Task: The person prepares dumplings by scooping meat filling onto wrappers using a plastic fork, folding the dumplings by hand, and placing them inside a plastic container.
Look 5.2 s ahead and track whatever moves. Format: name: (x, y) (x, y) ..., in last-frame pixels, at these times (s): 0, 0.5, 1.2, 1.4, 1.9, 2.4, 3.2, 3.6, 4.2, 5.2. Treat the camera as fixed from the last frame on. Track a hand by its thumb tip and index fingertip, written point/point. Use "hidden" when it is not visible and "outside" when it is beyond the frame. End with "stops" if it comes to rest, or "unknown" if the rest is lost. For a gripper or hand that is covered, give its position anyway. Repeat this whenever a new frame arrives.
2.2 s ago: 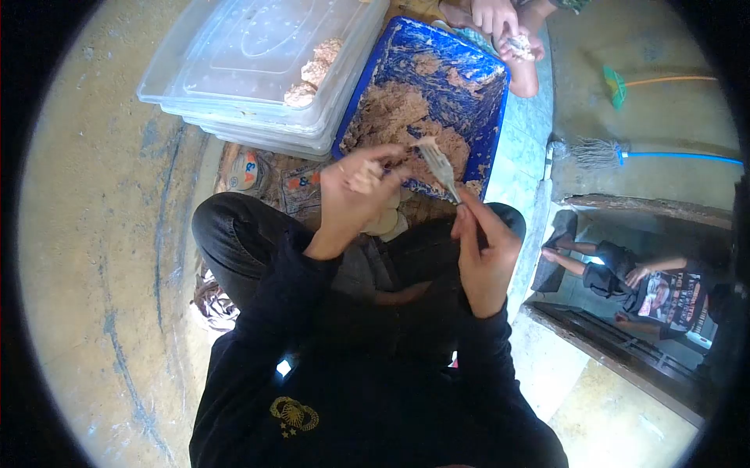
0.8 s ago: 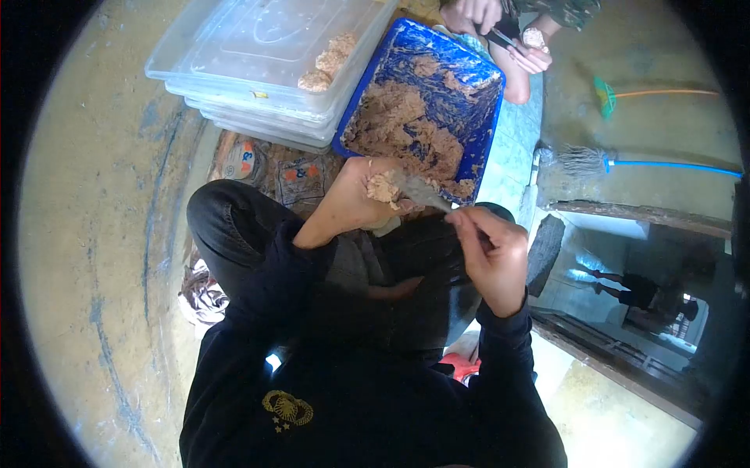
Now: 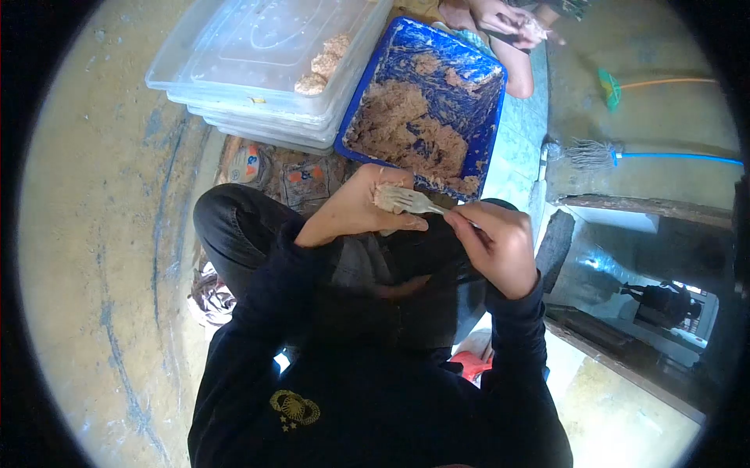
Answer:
fork: (422, 204) (420, 201) (495, 184) (474, 203) (460, 206) (462, 209) (492, 199) hidden hidden (414, 178)
meat-filled dumpling: (389, 195) (384, 183) (378, 155) (334, 108) (281, 73) (285, 79) (281, 85) stops
round dumpling wrapper with filling: hidden hidden hidden hidden hidden hidden hidden hidden (412, 201) (375, 161)
left hand: (419, 232)/(417, 212) (417, 201)/(425, 176) (396, 177)/(405, 125) (344, 155)/(376, 92) (258, 91)/(300, 73) (316, 70)/(295, 81) (376, 208)/(375, 198) (380, 196)/(379, 194) (401, 199)/(417, 194) (376, 154)/(381, 153)
right hand: (458, 218)/(459, 213) (447, 224)/(451, 226) (510, 213)/(499, 218) (486, 225)/(479, 230) (475, 226)/(473, 229) (477, 227)/(475, 232) (501, 223)/(501, 219) (479, 189)/(472, 186) (446, 166)/(443, 161) (450, 200)/(440, 183)

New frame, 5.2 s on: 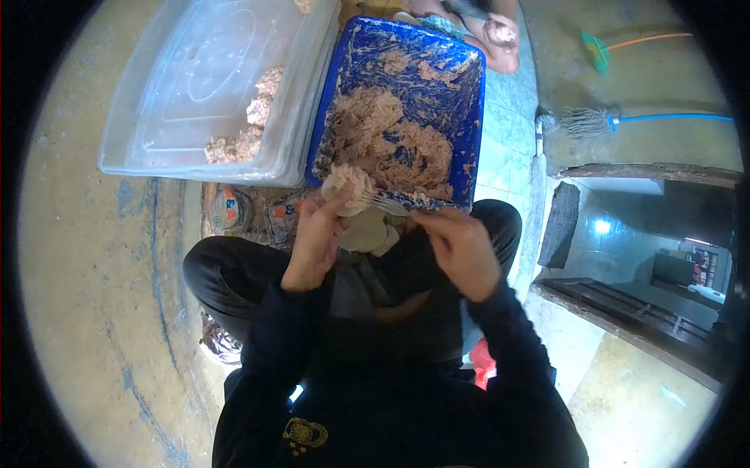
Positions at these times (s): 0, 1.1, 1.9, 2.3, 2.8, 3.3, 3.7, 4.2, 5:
fork: (391, 207) (388, 207) (419, 220) (441, 176) (463, 216) (415, 215) (405, 224) (488, 283) (417, 222)
round dumpling wrapper with filling: (348, 191) (355, 198) (376, 216) (383, 205) (382, 198) (379, 197) (367, 193) (450, 272) (339, 217)
left hand: (347, 185)/(355, 180) (320, 183)/(351, 173) (380, 211)/(389, 189) (388, 204)/(396, 195) (358, 181)/(383, 178) (366, 186)/(385, 176) (332, 181)/(370, 168) (442, 320)/(439, 87) (401, 254)/(369, 221)
right hand: (434, 225)/(420, 208) (412, 213)/(409, 206) (437, 242)/(442, 238) (456, 197)/(461, 199) (487, 240)/(486, 242) (436, 229)/(444, 231) (430, 246)/(434, 250) (512, 303)/(501, 314) (427, 250)/(427, 254)

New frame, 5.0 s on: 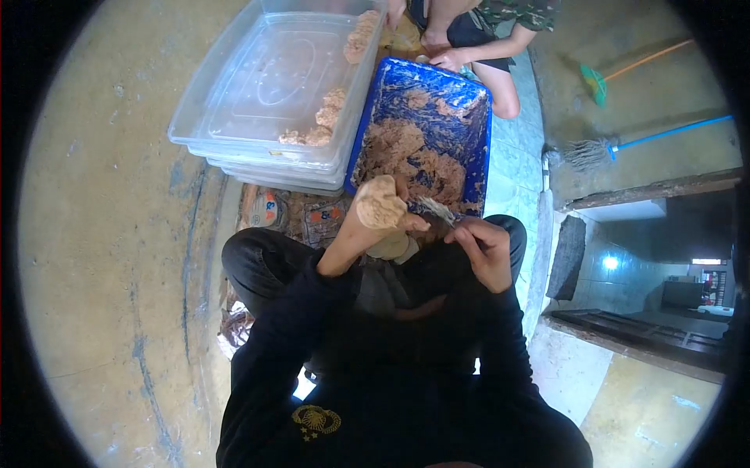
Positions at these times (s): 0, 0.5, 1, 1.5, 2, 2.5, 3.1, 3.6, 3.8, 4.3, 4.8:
fork: (439, 212) (410, 230) (408, 226) (419, 229) (431, 224) (430, 233) (430, 251) (427, 253) (470, 237) (472, 226) (442, 218)
round dumpling wrapper with filling: (380, 204) (373, 218) (363, 179) (380, 213) (372, 186) (403, 212) (406, 232) (406, 237) (392, 211) (394, 193) (385, 194)
left hand: (427, 236)/(402, 209) (405, 249)/(431, 183) (392, 188)/(379, 187) (407, 236)/(417, 181) (389, 186)/(394, 180) (428, 244)/(414, 166) (420, 267)/(443, 231) (427, 270)/(444, 252) (420, 231)/(416, 228) (381, 168)/(430, 182) (353, 166)/(415, 181)
right hand: (448, 233)/(447, 238) (439, 246)/(437, 252) (422, 243)/(423, 248) (444, 249)/(445, 256) (448, 246)/(450, 251) (448, 257)/(451, 259) (452, 273)/(459, 276) (453, 273)/(459, 276) (494, 259)/(500, 264) (493, 254)/(495, 249) (469, 251)/(466, 232)

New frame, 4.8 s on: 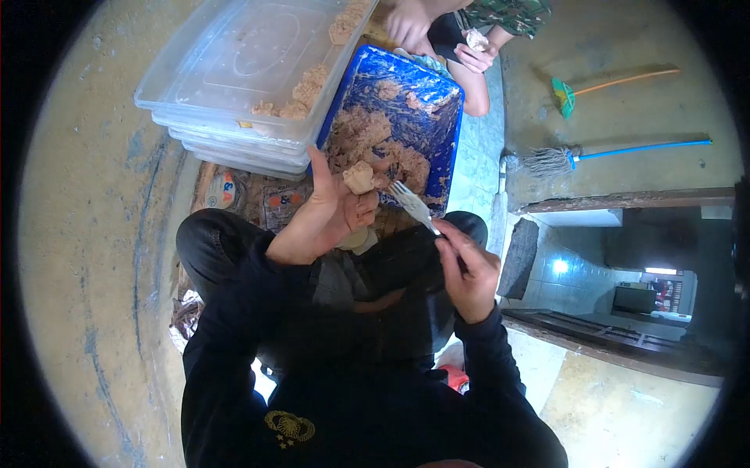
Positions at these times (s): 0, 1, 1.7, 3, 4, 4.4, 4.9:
fork: (416, 207) (382, 215) (437, 227) (404, 236) (399, 230) (408, 233) (404, 236)
round dumpling wrapper with filling: (359, 178) (352, 185) (362, 191) (376, 219) stops
left hand: (330, 145)/(390, 168) (388, 213)/(381, 187) (396, 215)/(396, 183) (409, 245)/(414, 220) (394, 231)/(383, 219) (398, 235)/(387, 223) (408, 244)/(389, 231)
right hand: (441, 242)/(440, 222) (402, 247)/(403, 229) (473, 247)/(468, 234) (438, 255)/(428, 236) (427, 246)/(417, 231) (440, 252)/(432, 236) (436, 248)/(428, 233)

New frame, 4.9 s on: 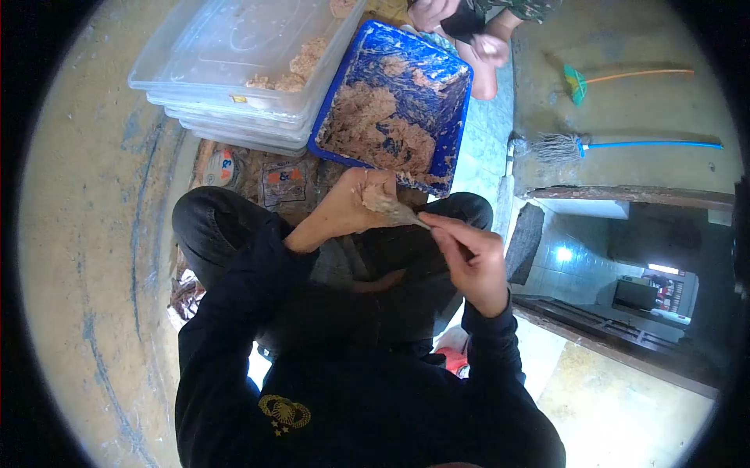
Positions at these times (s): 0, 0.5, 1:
fork: (404, 215) (406, 210) (432, 197)
round dumpling wrapper with filling: (375, 197) (377, 198) (384, 175)
left hand: (409, 224)/(389, 210) (403, 225)/(419, 192) (405, 191)/(406, 171)
right hand: (438, 229)/(430, 213) (435, 230)/(427, 210) (462, 225)/(459, 206)

